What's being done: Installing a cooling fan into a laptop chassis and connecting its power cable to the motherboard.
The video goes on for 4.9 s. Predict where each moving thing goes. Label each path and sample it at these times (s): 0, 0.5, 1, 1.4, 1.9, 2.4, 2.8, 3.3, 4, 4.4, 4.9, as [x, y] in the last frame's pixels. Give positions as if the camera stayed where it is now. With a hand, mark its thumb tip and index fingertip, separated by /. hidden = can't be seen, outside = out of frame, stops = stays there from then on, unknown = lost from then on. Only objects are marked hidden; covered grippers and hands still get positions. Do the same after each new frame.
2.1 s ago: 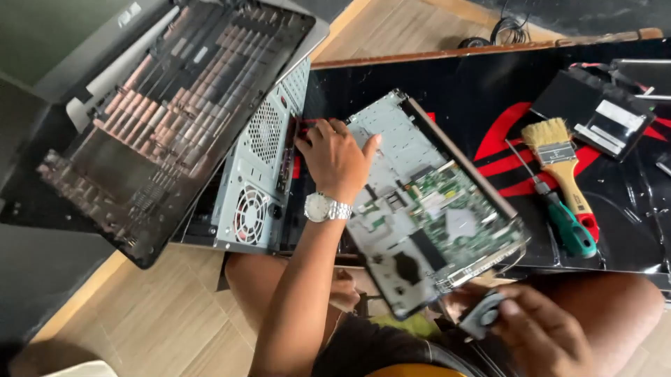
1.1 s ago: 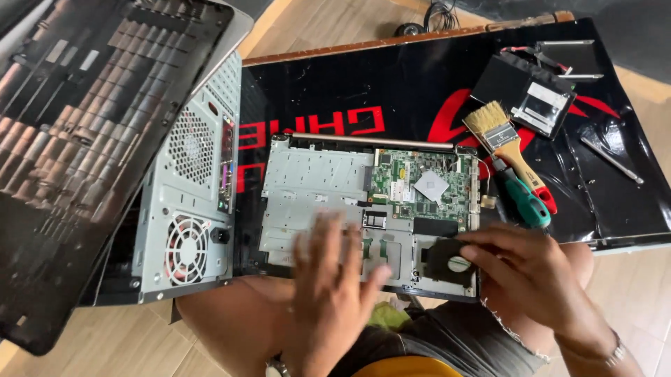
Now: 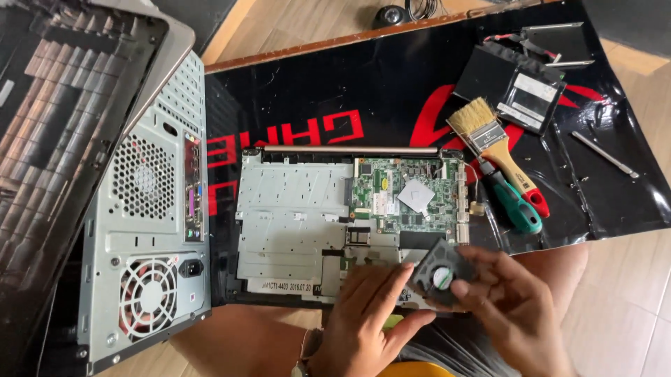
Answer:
black laptop cooling fan: [442, 275] [436, 282] [426, 280] [428, 276] [448, 258] [427, 278] [427, 279] [427, 275] [438, 276] stops
left hand: [434, 313]/[412, 263] [411, 295]/[411, 251] [425, 309]/[419, 263] [424, 305]/[414, 263] [403, 309]/[396, 272] [409, 325]/[407, 291] [411, 325]/[407, 292] [425, 317]/[414, 279] [444, 305]/[441, 273] stops
right hand: [458, 292]/[458, 252] [467, 302]/[467, 281] [456, 313]/[458, 279] [475, 295]/[460, 266] [481, 270]/[475, 242] [453, 289]/[451, 262] [453, 283]/[448, 263] [480, 265]/[468, 249] [482, 279]/[476, 263] [483, 279]/[478, 263] [487, 285]/[481, 265]

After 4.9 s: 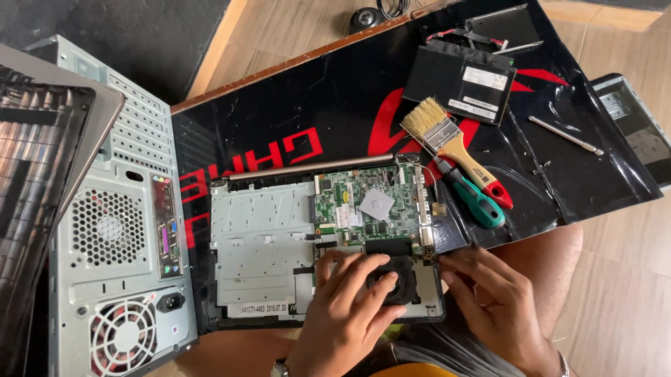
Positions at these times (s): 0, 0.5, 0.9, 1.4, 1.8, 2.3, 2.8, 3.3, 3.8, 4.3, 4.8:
black laptop cooling fan: [393, 281] [390, 284] [387, 288] [384, 287] [393, 297] [372, 272] [388, 286] [379, 295] [379, 289] [383, 287] [383, 297]
left hand: [403, 309]/[394, 280] [417, 321]/[374, 277] [379, 331]/[363, 299] [373, 324]/[358, 297] [359, 333]/[343, 295] [358, 299]/[344, 277] [342, 324]/[332, 314] [358, 326]/[340, 310] [363, 321]/[356, 311] [357, 322]/[353, 319] [373, 327]/[352, 320]
right hand: [448, 280]/[441, 261] [425, 297]/[421, 276] [406, 315]/[411, 271] [401, 320]/[401, 271] [409, 323]/[385, 266] [406, 291]/[393, 247] [386, 279]/[370, 260] [363, 296]/[355, 303] [400, 315]/[393, 292] [403, 315]/[389, 285] [411, 328]/[391, 297]

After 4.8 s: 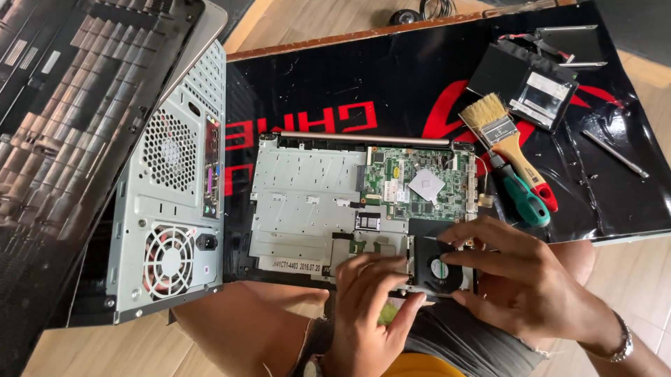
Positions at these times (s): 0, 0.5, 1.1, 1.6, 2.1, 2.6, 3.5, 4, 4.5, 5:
left hand: [424, 293]/[404, 283] [414, 292]/[406, 291] [410, 292]/[410, 279] [409, 289]/[407, 280] [410, 292]/[408, 290] [427, 295]/[416, 260] [436, 290]/[444, 256] [433, 287]/[447, 252] [438, 292]/[452, 259] [438, 290]/[449, 262]
right hand: [459, 300]/[444, 268] [449, 292]/[437, 270] [452, 288]/[438, 266] [452, 287]/[435, 265] [450, 285]/[434, 261] [429, 289]/[452, 258] [473, 300]/[468, 285] [483, 295]/[480, 285] [481, 295]/[479, 287] [479, 293]/[477, 282]

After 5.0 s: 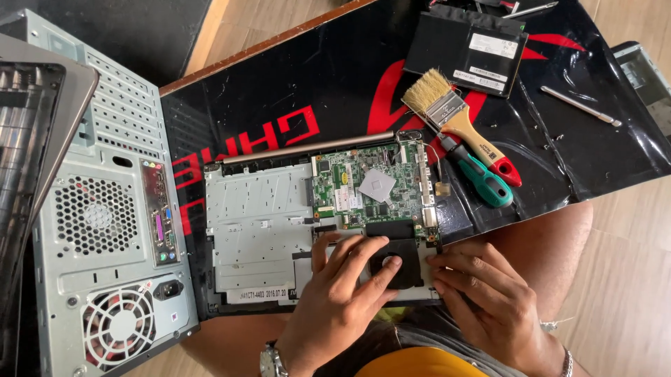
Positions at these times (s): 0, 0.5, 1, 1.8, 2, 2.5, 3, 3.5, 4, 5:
black laptop cooling fan: [395, 264] [382, 258] [428, 315] [392, 269] [394, 268] [386, 270] [381, 274] [380, 276] [389, 273] hidden
left hand: [394, 292]/[396, 264] [391, 284]/[388, 251] [403, 337]/[406, 311] [387, 298]/[381, 267] [387, 296]/[383, 267] [381, 299]/[368, 245] [363, 300]/[346, 258] [368, 305]/[357, 272] [386, 299]/[387, 261] [420, 369]/[436, 341]
right hand: [437, 287]/[432, 276] [443, 289]/[443, 283] [450, 325]/[449, 302] [435, 298]/[430, 287] [435, 298]/[430, 287] [430, 301]/[425, 288] [391, 328]/[381, 319] [383, 257]/[374, 252] [449, 264]/[443, 249] [486, 293]/[485, 285]

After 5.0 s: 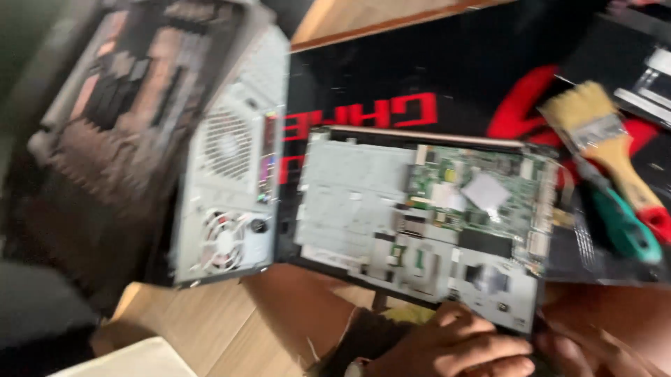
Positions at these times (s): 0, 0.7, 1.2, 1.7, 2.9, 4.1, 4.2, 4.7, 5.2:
black laptop cooling fan: hidden hidden [477, 325] [485, 315] [497, 289] [497, 285] [498, 285] [492, 289] [492, 292]
left hand: outside/[530, 360] [480, 357]/[498, 335] [472, 349]/[469, 317] [481, 337]/[474, 306] [495, 318]/[495, 274] [496, 313]/[494, 274] [497, 313]/[494, 274] [496, 317]/[493, 279] [493, 321]/[497, 287]

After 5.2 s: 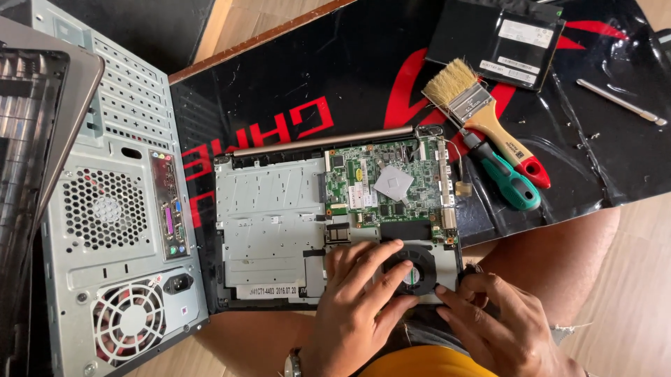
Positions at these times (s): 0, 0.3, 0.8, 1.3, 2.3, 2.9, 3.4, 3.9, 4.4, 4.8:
black laptop cooling fan: [412, 271] [412, 273] [405, 276] [401, 272] [403, 269] [469, 249] [510, 240] [435, 262] [408, 265] [402, 265]
left hand: [417, 300]/[409, 268] [414, 302]/[410, 271] [411, 303]/[400, 258] [374, 318]/[358, 279] [354, 311]/[350, 294] [359, 311]/[351, 291] [366, 305]/[358, 289] [370, 310]/[363, 288] [370, 309]/[364, 289] [397, 312]/[377, 267]
right hand: [443, 311]/[441, 294] [445, 310]/[437, 296] [442, 311]/[438, 296] [422, 307]/[424, 285] [410, 300]/[405, 275] [472, 289]/[484, 242] [534, 257]/[516, 235] [454, 278]/[466, 240] [425, 275]/[429, 242] [432, 274]/[432, 238]

